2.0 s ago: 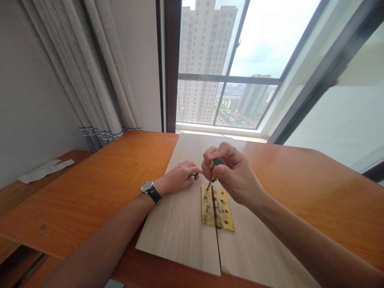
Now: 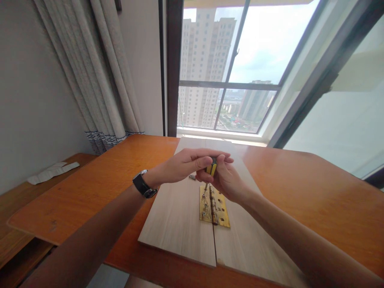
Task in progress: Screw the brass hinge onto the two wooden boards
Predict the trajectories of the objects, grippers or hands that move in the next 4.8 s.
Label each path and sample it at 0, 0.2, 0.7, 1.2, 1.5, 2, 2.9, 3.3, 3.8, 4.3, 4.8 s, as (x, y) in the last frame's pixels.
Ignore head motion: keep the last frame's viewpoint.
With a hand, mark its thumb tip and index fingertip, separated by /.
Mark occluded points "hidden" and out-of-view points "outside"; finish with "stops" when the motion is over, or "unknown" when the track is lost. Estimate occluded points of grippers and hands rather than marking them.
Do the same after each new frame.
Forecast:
yellow and black screwdriver: (211, 172) (211, 171) (213, 169) (211, 167) (214, 169) (208, 168) (209, 171) (205, 169) (206, 165) (206, 169) (203, 166)
left hand: (220, 161)/(233, 158) (218, 161)/(233, 160) (223, 167)/(220, 162) (225, 169)/(212, 161) (219, 168)/(231, 171) (227, 173)/(206, 158) (218, 176)/(222, 169) (219, 179)/(204, 166) (217, 175)/(200, 164) (214, 174)/(216, 166) (215, 178)/(202, 156)
right hand: (220, 152)/(205, 176) (225, 152)/(205, 171) (226, 168)/(215, 155) (200, 184)/(211, 179) (207, 182)/(204, 179) (200, 182)/(205, 179) (205, 183)/(207, 182) (198, 181)/(208, 179) (203, 185)/(200, 177) (200, 180)/(203, 182) (201, 177)/(198, 165)

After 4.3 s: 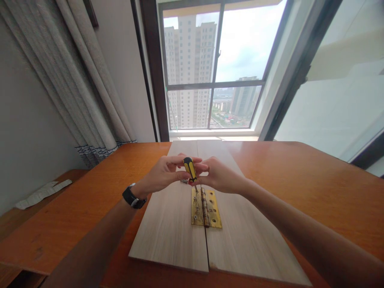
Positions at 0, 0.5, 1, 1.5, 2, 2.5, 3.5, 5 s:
left hand: (197, 177)/(201, 168) (200, 180)/(187, 160) (196, 175)/(189, 160) (204, 175)/(195, 172) (197, 179)/(200, 179) (202, 183)/(197, 174) unknown
right hand: (188, 184)/(192, 185) (187, 181)/(185, 169) (192, 180)/(186, 172) (184, 164)/(188, 159) (185, 164)/(183, 159) (186, 167)/(180, 153) (187, 168)/(179, 155) (185, 171)/(176, 152)

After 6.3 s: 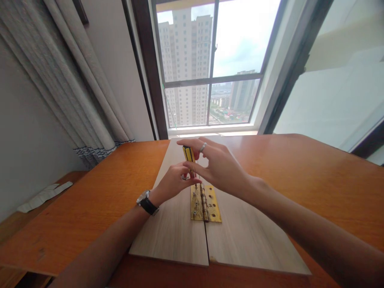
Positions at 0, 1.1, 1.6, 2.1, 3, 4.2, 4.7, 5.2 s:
yellow and black screwdriver: (191, 161) (197, 162) (198, 161) (201, 159) (202, 158) (202, 155) (211, 140) (199, 155)
left hand: (202, 180)/(192, 181) (198, 189)/(199, 189) (198, 188)/(198, 191) (199, 189)/(196, 190) (199, 188)/(198, 190) (199, 186)/(195, 188) (186, 170)/(184, 171) (186, 172)/(186, 175)
right hand: (187, 162)/(178, 146) (197, 166)/(182, 154) (196, 155)/(178, 137) (194, 158)/(187, 138) (192, 155)/(190, 133) (203, 148)/(195, 127) (211, 130)/(215, 114) (197, 146)/(196, 135)

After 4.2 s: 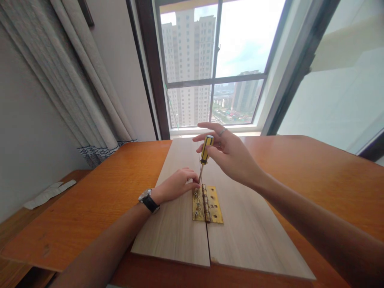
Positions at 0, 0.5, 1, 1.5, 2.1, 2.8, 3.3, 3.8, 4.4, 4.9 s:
yellow and black screwdriver: (205, 155) (214, 141) (202, 156) (198, 162) (197, 163) (195, 167) (198, 167) (199, 167) (190, 168) (188, 168)
left hand: (201, 186)/(196, 189) (188, 170)/(186, 172) (188, 172)/(188, 175) (188, 173)/(189, 178) (188, 179)/(192, 175) (190, 180)/(194, 176) (190, 180)/(193, 176) (190, 181)/(194, 176) (191, 181)/(193, 175) (191, 181)/(191, 177)
right hand: (206, 148)/(197, 127) (214, 131)/(218, 115) (199, 146)/(199, 136) (193, 155)/(191, 145) (193, 155)/(191, 146) (193, 156)/(191, 156) (190, 155)/(196, 153) (187, 151)/(193, 155) (195, 148)/(187, 155) (194, 139)/(189, 165)

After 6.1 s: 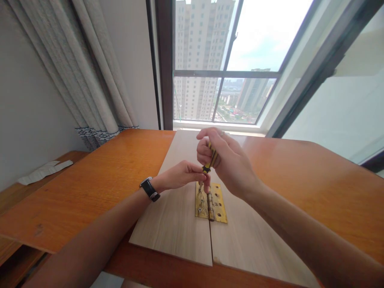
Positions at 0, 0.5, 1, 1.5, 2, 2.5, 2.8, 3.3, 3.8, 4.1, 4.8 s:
yellow and black screwdriver: (208, 163) (211, 167) (206, 167) (207, 167) (211, 169) (209, 169) (208, 170) (207, 168) (204, 163) (209, 168) (205, 173)
left hand: (213, 178)/(208, 190) (213, 183)/(208, 190) (213, 188)/(205, 188) (216, 185)/(202, 186) (215, 186)/(211, 191) (210, 185)/(207, 186) (215, 192)/(205, 186) (215, 186)/(201, 185) (210, 176)/(206, 187) (213, 186)/(208, 188) (215, 186)/(207, 189)
right hand: (206, 128)/(201, 141) (201, 143)/(202, 165) (199, 138)/(204, 157) (201, 136)/(198, 144) (199, 140)/(201, 160) (202, 139)/(201, 150) (195, 150)/(195, 164) (204, 134)/(213, 155) (196, 135)/(197, 149) (194, 141)/(206, 163) (190, 144)/(191, 154)

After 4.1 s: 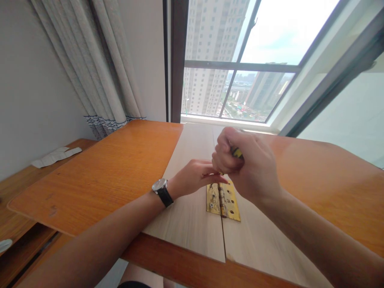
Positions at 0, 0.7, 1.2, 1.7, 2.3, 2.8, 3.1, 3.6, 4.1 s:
yellow and black screwdriver: (227, 162) (224, 167) (217, 152) (220, 153) (222, 153) (222, 155) (218, 160) (221, 156) (224, 153)
left hand: (228, 182)/(221, 183) (230, 182)/(219, 184) (224, 171)/(214, 180) (225, 172)/(213, 181) (226, 172)/(214, 182) (230, 178)/(210, 182) (228, 177)/(215, 186) (226, 178)/(222, 186) (223, 172)/(220, 184)
right hand: (218, 130)/(231, 156) (214, 133)/(214, 144) (244, 111)/(227, 120) (245, 150)/(245, 143) (245, 146)/(246, 141) (216, 110)/(217, 138) (208, 120)/(210, 136) (224, 126)/(230, 151) (233, 136)/(231, 134)

